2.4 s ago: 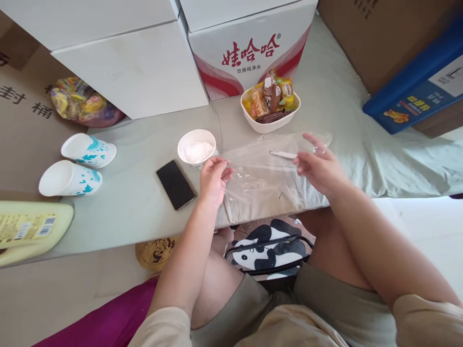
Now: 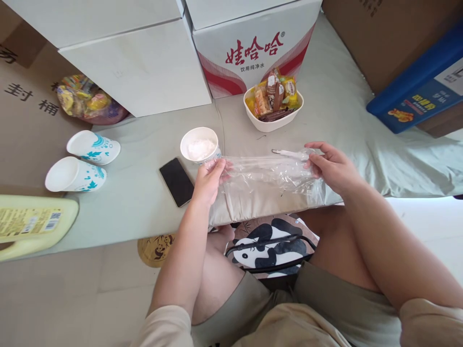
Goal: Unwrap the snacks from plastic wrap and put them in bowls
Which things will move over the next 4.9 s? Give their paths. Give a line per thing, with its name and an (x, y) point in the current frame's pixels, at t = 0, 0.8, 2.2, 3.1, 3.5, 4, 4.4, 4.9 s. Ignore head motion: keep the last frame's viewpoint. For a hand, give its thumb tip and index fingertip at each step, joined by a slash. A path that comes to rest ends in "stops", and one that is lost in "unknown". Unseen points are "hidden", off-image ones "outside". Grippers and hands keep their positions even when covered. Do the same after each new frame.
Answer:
clear plastic wrap sheet: (268, 175) (277, 205) (256, 178) (261, 186) (259, 177) (262, 168) (265, 172) (272, 161)
left hand: (228, 157)/(225, 165) (245, 173)/(244, 172) (241, 170)/(240, 164) (243, 174)/(250, 176) (243, 176)/(239, 166) (253, 176)/(254, 170) (240, 170)/(242, 165) (239, 167)/(234, 161)
right hand: (305, 153)/(304, 148) (291, 166)/(284, 157) (277, 167)/(270, 159) (276, 180)/(273, 183) (280, 170)/(282, 144) (272, 168)/(277, 167) (286, 165)/(284, 163) (284, 162)/(292, 153)

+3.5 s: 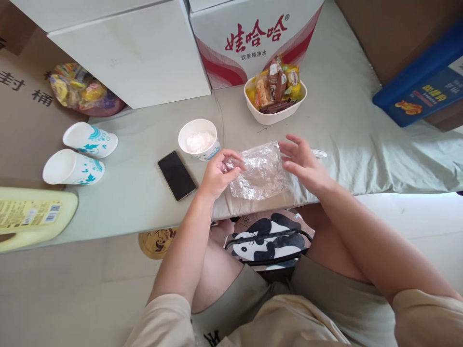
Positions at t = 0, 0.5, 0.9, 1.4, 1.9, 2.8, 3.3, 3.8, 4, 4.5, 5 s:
clear plastic wrap sheet: (258, 172) (262, 162) (264, 166) (271, 155) (261, 159) (267, 169) (257, 166) (168, 135) hidden hidden hidden
white bowl of snacks: (275, 95) (275, 95) (275, 95) (275, 95) (275, 95) (275, 95) (275, 95) (275, 95) (275, 95) (277, 91) (299, 100)
left hand: (242, 170)/(237, 160) (252, 170)/(253, 164) (239, 164)/(241, 158) (238, 161)/(233, 155) (266, 172)/(267, 163) (261, 178)/(253, 180) (257, 167)/(248, 154) (173, 142)/(169, 143) (213, 144)/(211, 142) (216, 136)/(210, 128) (266, 143)/(262, 138)
right hand: (279, 164)/(282, 138) (271, 162)/(277, 161) (286, 158)/(284, 157) (284, 156)/(293, 146) (265, 171)/(267, 175) (270, 167)/(275, 155) (259, 167)/(261, 168) (270, 164)/(272, 168) (271, 160)/(271, 162) (278, 129)/(267, 120) (301, 124)/(296, 124)

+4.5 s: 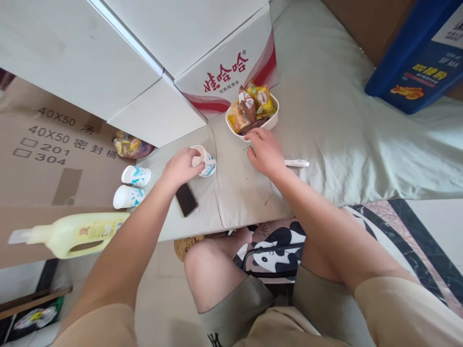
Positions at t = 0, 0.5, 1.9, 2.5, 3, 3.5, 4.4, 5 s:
white bowl of snacks: (252, 113) (275, 115) (263, 16) hidden hidden hidden hidden hidden
pink translucent bowl: (135, 149) (135, 149) (135, 149) (135, 149) (137, 156) (126, 159) (149, 170) (154, 148)
pile of plastic-wrapped snacks: (128, 144) (128, 144) (128, 144) (128, 144) (131, 149) (119, 150) (145, 154) (158, 150)
left hand: (203, 165)/(201, 157) (242, 165)/(243, 159) (224, 184)/(220, 188) (172, 210)/(167, 214) (189, 207)/(182, 203) unknown
right hand: (253, 149)/(244, 142) (276, 140)/(275, 139) (287, 112)/(301, 115) (142, 162)/(139, 158) (139, 160)/(142, 157) (125, 163)/(131, 162) (148, 178)/(145, 170) (119, 133)/(136, 141)

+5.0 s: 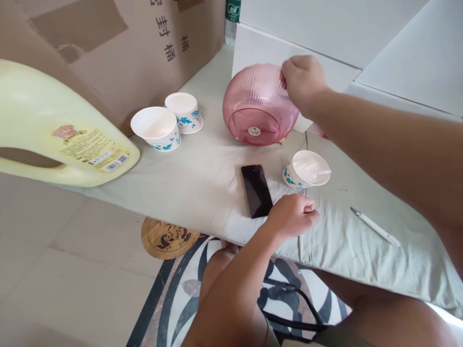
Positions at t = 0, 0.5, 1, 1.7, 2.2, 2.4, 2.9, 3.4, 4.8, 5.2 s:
pink translucent bowl: (260, 106) (333, 132) (419, 163) (384, 172) stops
white craft knife: (375, 227) (375, 227) (375, 227) (375, 227) (376, 216) (371, 217) (373, 219) (368, 212) (424, 229) (424, 229)
blue snack packets: hidden (281, 153) (281, 153) (281, 153) (288, 133) (341, 137) (356, 209) (358, 193) (361, 219) (356, 216)
clear plastic wrap sheet: hidden (281, 151) (281, 151) (281, 151) (288, 130) (340, 135) (353, 207) (355, 191) (359, 217) (352, 214)
left hand: (311, 216)/(297, 212) (309, 213)/(296, 210) (316, 209)/(306, 209) (281, 169)/(279, 171) (289, 136)/(281, 129) (344, 139)/(326, 139) (360, 213)/(341, 192) (360, 204)/(340, 179) (357, 224)/(357, 205) (351, 218)/(349, 215)

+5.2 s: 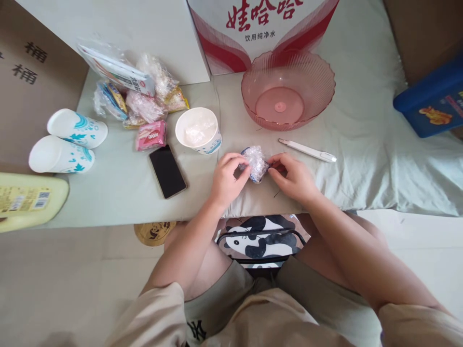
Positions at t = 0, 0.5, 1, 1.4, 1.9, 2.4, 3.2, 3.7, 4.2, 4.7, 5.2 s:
blue snack packets: (254, 164) (255, 168) (261, 182) (258, 181) (262, 174) (259, 171) (260, 175) (258, 175) (256, 184) (254, 197) (266, 190)
clear plastic wrap sheet: (255, 162) (256, 166) (261, 178) (258, 178) (269, 173) (276, 175) (260, 173) (246, 174) (248, 177) (250, 179) (248, 176)
left hand: (249, 167)/(249, 165) (247, 172)/(250, 170) (255, 179)/(261, 174) (261, 186)/(255, 156) (259, 182)/(257, 167) (257, 175)/(258, 161) (210, 173)/(206, 162) (226, 163)/(224, 170) unknown
right hand: (271, 170)/(267, 166) (272, 170)/(268, 165) (269, 175)/(254, 162) (268, 175)/(251, 163) (292, 159)/(283, 161) (292, 166)/(285, 159) (320, 160)/(313, 150) (279, 178)/(270, 174) (270, 203)/(261, 197) (257, 201)/(251, 192) (264, 198)/(260, 179)

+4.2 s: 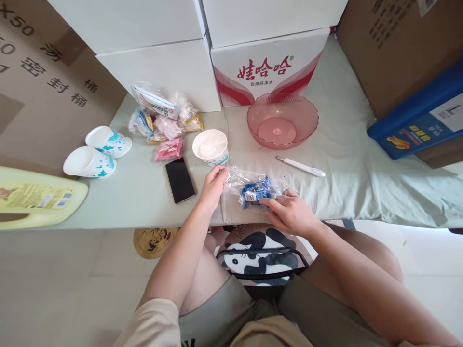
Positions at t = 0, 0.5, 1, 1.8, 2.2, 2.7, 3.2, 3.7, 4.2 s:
blue snack packets: (258, 193) (256, 204) (267, 198) (272, 151) (274, 130) stops
clear plastic wrap sheet: (251, 184) (253, 185) (252, 182) (264, 192) (257, 185) (267, 182) (266, 186) (246, 193) (257, 194)
right hand: (270, 209)/(262, 203) (258, 205)/(253, 198) (265, 204)/(262, 187) unknown

